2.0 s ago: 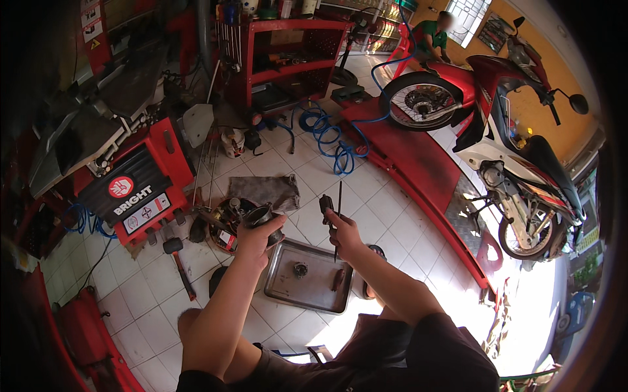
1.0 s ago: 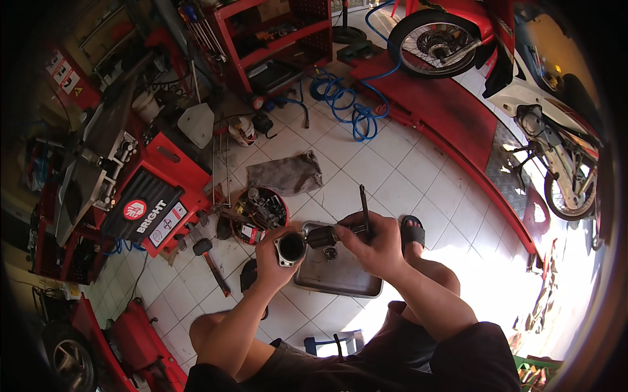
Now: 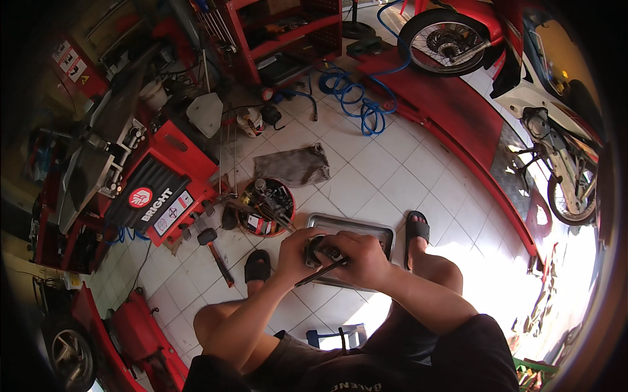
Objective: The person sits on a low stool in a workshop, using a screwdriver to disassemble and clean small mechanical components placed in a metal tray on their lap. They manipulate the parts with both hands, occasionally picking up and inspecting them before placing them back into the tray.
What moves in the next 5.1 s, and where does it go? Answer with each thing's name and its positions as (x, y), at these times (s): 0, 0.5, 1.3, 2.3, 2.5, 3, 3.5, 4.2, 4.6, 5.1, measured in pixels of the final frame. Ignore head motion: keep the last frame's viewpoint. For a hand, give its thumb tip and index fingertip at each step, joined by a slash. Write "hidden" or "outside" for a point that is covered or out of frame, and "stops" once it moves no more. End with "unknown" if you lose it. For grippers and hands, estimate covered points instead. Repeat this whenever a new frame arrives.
cylindrical metal motor housing: (313, 253) (319, 254) (316, 256) (317, 258) (318, 254) (314, 266) (316, 269) (319, 278) (319, 270) (315, 260)
motor armature: (322, 252) (323, 254) (320, 257) (319, 259) (321, 255) (315, 267) (316, 271) (320, 281) (322, 271) (320, 258)
black screwdriver: (323, 271) (338, 255) (338, 289) (345, 291) (340, 293) (341, 301) (350, 309) (356, 323) (354, 315) (327, 291)
left hand: (330, 256)/(323, 235) (338, 263)/(334, 241) (334, 264)/(331, 241) (326, 273)/(334, 249) (327, 263)/(331, 239) (322, 283)/(329, 250) (315, 293)/(334, 261) (314, 302)/(336, 268) (330, 279)/(333, 259) (314, 261)/(319, 244)
right hand: (322, 262)/(322, 243) (324, 265)/(325, 244) (328, 266)/(325, 254) (327, 265)/(331, 258) (324, 262)/(331, 256) (320, 275)/(324, 267) (326, 285)/(327, 275) (331, 293)/(327, 283) (327, 281)/(332, 274) (328, 270)/(335, 262)

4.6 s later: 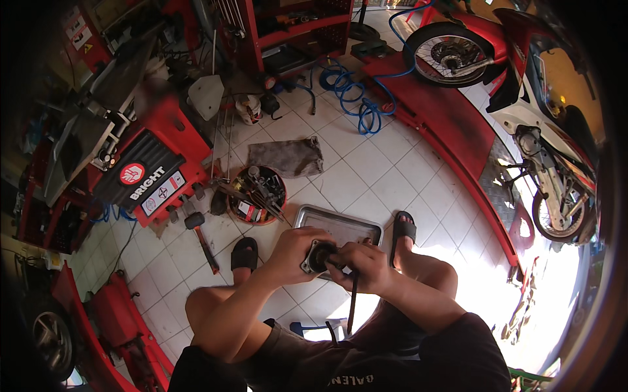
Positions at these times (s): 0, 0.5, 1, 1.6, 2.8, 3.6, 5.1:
cylindrical metal motor housing: (318, 257) (313, 247) (315, 241) (319, 238) (302, 249) (306, 235) (271, 221)
motor armature: (324, 257) (319, 245) (319, 241) (320, 237) (302, 250) hidden hidden
black screwdriver: (353, 302) (324, 278) (325, 264) hidden (344, 267) (298, 248) (336, 228)
left hand: (329, 266)/(334, 246) (311, 248)/(318, 231) (317, 240)/(321, 225) (322, 240)/(320, 224) (322, 257)/(319, 236) (317, 239)/(318, 220) (282, 213)/(276, 204)
right hand: (327, 267)/(334, 259) (326, 258)/(333, 250) (326, 248)/(335, 249) (325, 240)/(334, 241) (336, 241)/(349, 237) (322, 240)/(325, 230) (320, 234)/(328, 226)

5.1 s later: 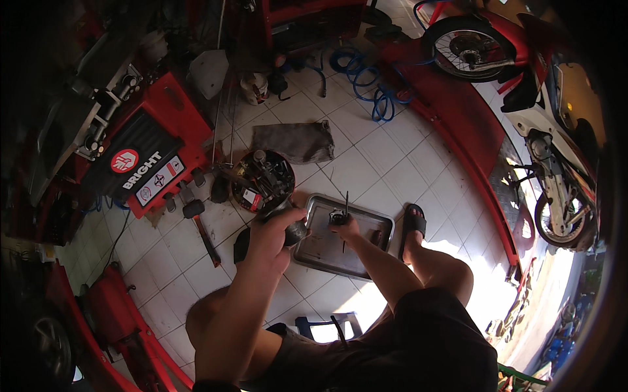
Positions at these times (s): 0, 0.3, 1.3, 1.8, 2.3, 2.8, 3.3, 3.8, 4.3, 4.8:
cylindrical metal motor housing: (289, 221) (292, 220) (323, 231) (326, 244) (326, 244) (328, 249) (327, 247) (327, 251) (334, 247) (333, 255)
black screwdriver: (345, 220) (370, 178) (413, 197) (365, 252) (362, 253) (362, 256) (351, 257) (350, 260) (356, 228) (362, 290)
motor end cap: (338, 218) (362, 168) (367, 213) (352, 239) (347, 244) (350, 250) (344, 247) (338, 248) (342, 244) (343, 253)
left hand: (303, 212)/(294, 201) (315, 222)/(305, 204) (333, 240)/(328, 220) (352, 254)/(339, 231) (353, 257)/(342, 229) (349, 257)/(346, 235) (351, 257)/(344, 230) (347, 258)/(344, 232) (334, 250)/(337, 227) (337, 263)/(339, 242)
right hand: (328, 226)/(337, 217) (355, 173)/(355, 170) (370, 241)/(376, 206) (358, 262)/(360, 224) (352, 266)/(354, 231) (363, 270)/(357, 240) (354, 272)/(351, 240) (351, 271)/(350, 242) (350, 273)/(355, 228) (366, 275)/(358, 239)

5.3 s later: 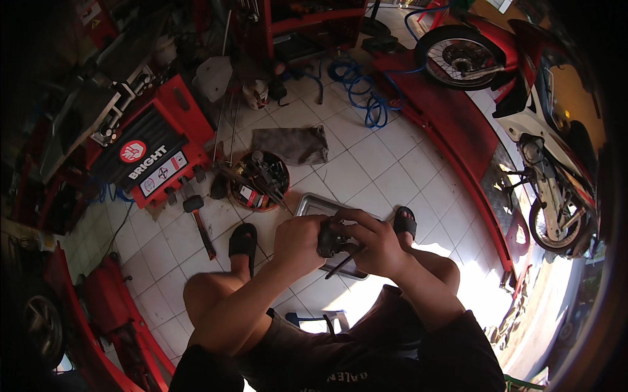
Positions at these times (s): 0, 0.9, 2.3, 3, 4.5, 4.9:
cylindrical metal motor housing: (326, 239) (323, 240) (318, 245) (319, 251) (341, 218) (329, 228)
black screwdriver: (342, 264) (352, 233) (338, 275) (337, 269) (354, 208) (374, 185)
motor end cap: (334, 237) (331, 237) (327, 243) (328, 250) (347, 213) (339, 207)
left hand: (329, 244)/(328, 227) (333, 251)/(325, 219) (326, 250)/(325, 231) (332, 259)/(327, 243) (349, 244)/(341, 219) (353, 228)/(350, 211)
right hand: (344, 247)/(334, 225) (324, 263)/(341, 223) (337, 260)/(327, 232) (337, 264)/(333, 235) (346, 242)/(348, 204) (352, 219)/(351, 186)

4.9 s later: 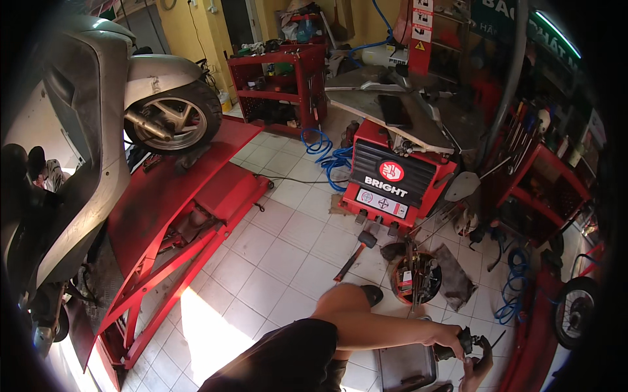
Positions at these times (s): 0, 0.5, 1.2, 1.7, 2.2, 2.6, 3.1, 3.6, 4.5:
cylindrical metal motor housing: (447, 347) (443, 346) (432, 353) (441, 338) (449, 335) (454, 320) (452, 283) (446, 290) (463, 303)
black screwdriver: (493, 346) hidden hidden (442, 349) (449, 347) (496, 346) (412, 347) (433, 345) (491, 336)
motor end cap: (466, 341) (463, 338) (453, 349) (451, 339) (458, 337) (469, 313) (463, 265) (453, 271) (472, 283)
left hand: (461, 358)/(463, 349) (469, 351)/(459, 351) (458, 364)/(450, 362) (446, 355)/(444, 351) (453, 353)/(448, 346) (473, 321)/(466, 316) (461, 259)/(460, 267) (451, 261)/(453, 276) (471, 276)/(479, 290)
right hand: (467, 353)/(482, 336) (456, 355)/(480, 336) (456, 360)/(465, 350) (446, 358)/(457, 343) (451, 355)/(460, 342) (484, 339)/(493, 331) (401, 351)/(405, 353) (393, 345)/(396, 346) (483, 327)/(479, 323)

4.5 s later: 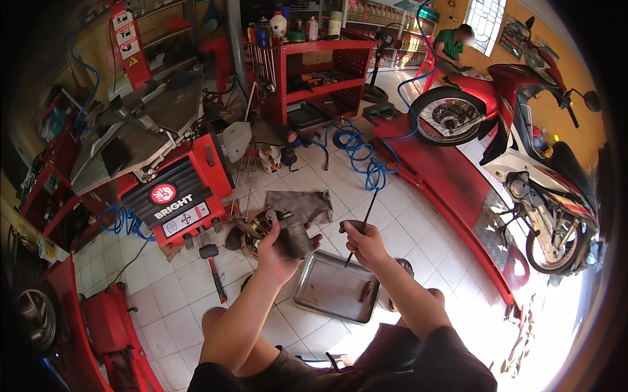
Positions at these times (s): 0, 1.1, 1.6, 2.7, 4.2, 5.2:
cylindrical metal motor housing: (295, 240) (324, 253) (323, 255) (327, 275) (332, 274) (341, 266)
black screwdriver: (364, 223) (376, 234) (372, 234) (343, 233) (345, 237) (350, 230)
motor end cap: (284, 220) (320, 235) (320, 236) (323, 253) (317, 255) (326, 252)
left hand: (273, 219)/(300, 215) (297, 247)/(320, 227) (298, 247)/(318, 227) (307, 247)/(322, 249) (315, 249)/(318, 254) (329, 239)/(333, 249)
right hand: (347, 227)/(341, 227) (336, 244)/(334, 241) (332, 247)/(335, 245) (322, 256)/(331, 254) (331, 260)/(335, 259) (340, 251)/(345, 251)

